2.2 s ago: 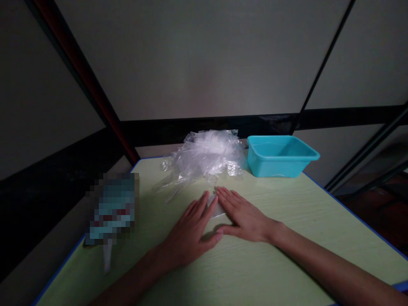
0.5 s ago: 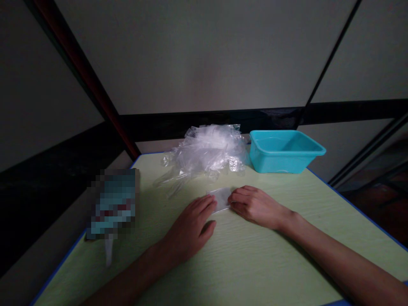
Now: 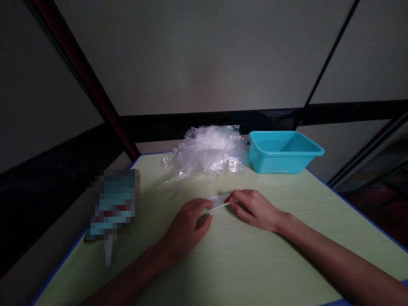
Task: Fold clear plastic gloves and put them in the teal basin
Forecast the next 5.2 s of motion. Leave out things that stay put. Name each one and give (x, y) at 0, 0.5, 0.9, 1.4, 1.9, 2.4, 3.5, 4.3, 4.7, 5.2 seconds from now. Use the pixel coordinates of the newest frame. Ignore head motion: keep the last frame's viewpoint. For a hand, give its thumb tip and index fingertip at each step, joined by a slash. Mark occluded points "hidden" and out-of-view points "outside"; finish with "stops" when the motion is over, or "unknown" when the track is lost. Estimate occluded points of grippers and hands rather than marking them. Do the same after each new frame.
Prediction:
folded clear plastic glove: (219, 201) (222, 209) (220, 207) (220, 205) (222, 204) (246, 194) (259, 199) (305, 154) (294, 162) hidden
teal plastic basin: (284, 152) (284, 152) (284, 152) (284, 152) (284, 152) (284, 152) (283, 152) (303, 179) (306, 182) (308, 184)
left hand: (208, 216)/(215, 206) (210, 212)/(210, 193) (211, 208)/(205, 187) (213, 210)/(217, 205) (212, 208)/(213, 190) (236, 195)/(237, 193) (251, 143)/(253, 143) (249, 159)/(247, 163) (251, 161)/(249, 166) (256, 163)/(249, 171)
right hand: (233, 205)/(230, 207) (230, 195)/(229, 191) (227, 206)/(219, 199) (225, 209)/(219, 199) (225, 208)/(219, 195) (251, 198)/(246, 184) (270, 201)/(261, 185) (312, 156)/(298, 134) (300, 162)/(297, 145) (304, 171)/(293, 171)

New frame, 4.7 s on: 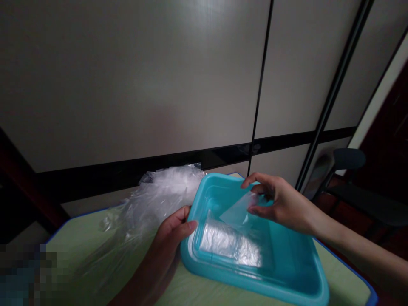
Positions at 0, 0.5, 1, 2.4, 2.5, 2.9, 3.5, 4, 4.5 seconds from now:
folded clear plastic glove: (244, 211) hidden hidden (240, 222) (241, 222) (235, 210) (242, 219) (246, 220) (241, 217)
teal plastic basin: (252, 238) (254, 241) (248, 235) (247, 230) (248, 231) (238, 214) (249, 224) stops
left hand: (200, 221)/(202, 223) (205, 224)/(202, 231) (204, 225)/(198, 235) (205, 223)/(200, 232) (205, 222)/(201, 231) (201, 214)/(197, 223) (208, 221)/(203, 226) stops
right hand: (250, 208)/(243, 191) (256, 215)/(246, 218) (256, 216)/(242, 212) (242, 226)/(227, 213) (244, 230)/(228, 213) (255, 192)/(248, 188) (251, 212)/(230, 221) (255, 213)/(237, 224) (267, 222)/(251, 232)

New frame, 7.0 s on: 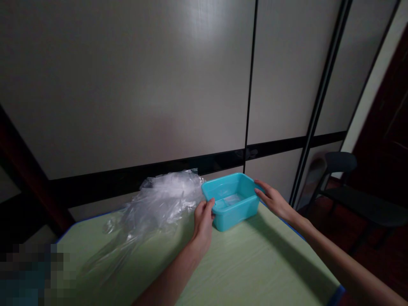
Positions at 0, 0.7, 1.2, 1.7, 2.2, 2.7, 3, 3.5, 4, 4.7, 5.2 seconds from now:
spread clear plastic glove: hidden hidden (158, 205) (145, 203) (154, 199) (150, 237) (129, 254) outside outside outside outside
left hand: (212, 198)/(214, 202) (165, 279)/(160, 288) (159, 285)/(157, 290) (156, 270)/(159, 247) (149, 209)/(151, 207) (142, 232)/(146, 229) unknown
right hand: (256, 189)/(252, 182) (179, 231)/(166, 214) (171, 211)/(157, 193) (168, 200)/(148, 169) (185, 198)/(168, 156) (177, 232)/(158, 198) (203, 213)/(177, 203) (198, 219)/(192, 226) (195, 227)/(182, 235) (193, 241)/(190, 229) (198, 236)/(193, 221)

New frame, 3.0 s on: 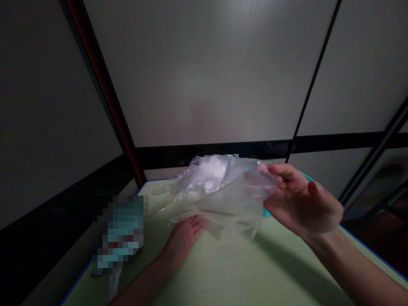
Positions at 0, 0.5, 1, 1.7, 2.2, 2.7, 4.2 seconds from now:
spread clear plastic glove: (231, 202) (235, 258) (235, 259) (233, 262) (227, 264) (233, 270) (228, 276)
right hand: (303, 183)/(275, 170) (249, 196)/(245, 200) (248, 202)/(237, 205) (242, 213)/(238, 203) (243, 211)/(237, 198) (253, 218)/(236, 204) (214, 254)/(210, 224)

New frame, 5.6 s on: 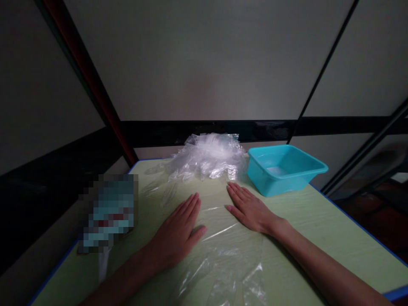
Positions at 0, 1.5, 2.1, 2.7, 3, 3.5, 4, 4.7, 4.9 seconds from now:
right hand: (226, 208)/(227, 187) (212, 235)/(204, 208) (224, 214)/(221, 193) (220, 219)/(212, 199) (218, 225)/(209, 207) (225, 213)/(223, 193) (219, 228)/(213, 199) (223, 216)/(222, 191) (224, 212)/(224, 189)

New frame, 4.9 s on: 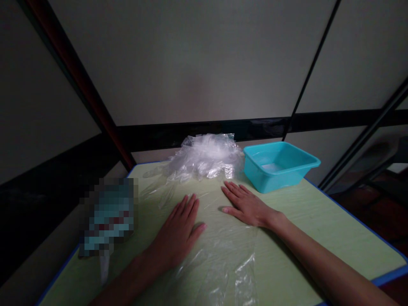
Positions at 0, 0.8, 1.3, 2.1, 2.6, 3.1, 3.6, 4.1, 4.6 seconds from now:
spread clear plastic glove: (216, 243) (216, 241) (216, 241) (215, 240) (211, 239) (209, 243) (212, 244) (213, 239) (211, 230)
left hand: (203, 224)/(199, 202) (204, 225)/(200, 203) (209, 242)/(207, 212) (209, 241)/(207, 210) (194, 226)/(198, 202) (200, 223)/(199, 204) (205, 230)/(198, 206) (211, 236)/(212, 203) outside/(278, 293)
right hand: (222, 211)/(222, 188) (219, 204)/(217, 186) (211, 225)/(209, 200) (221, 208)/(224, 187) (220, 210)/(224, 187) (210, 227)/(204, 201) (217, 228)/(210, 203) (227, 219)/(219, 198) (227, 221)/(220, 198)

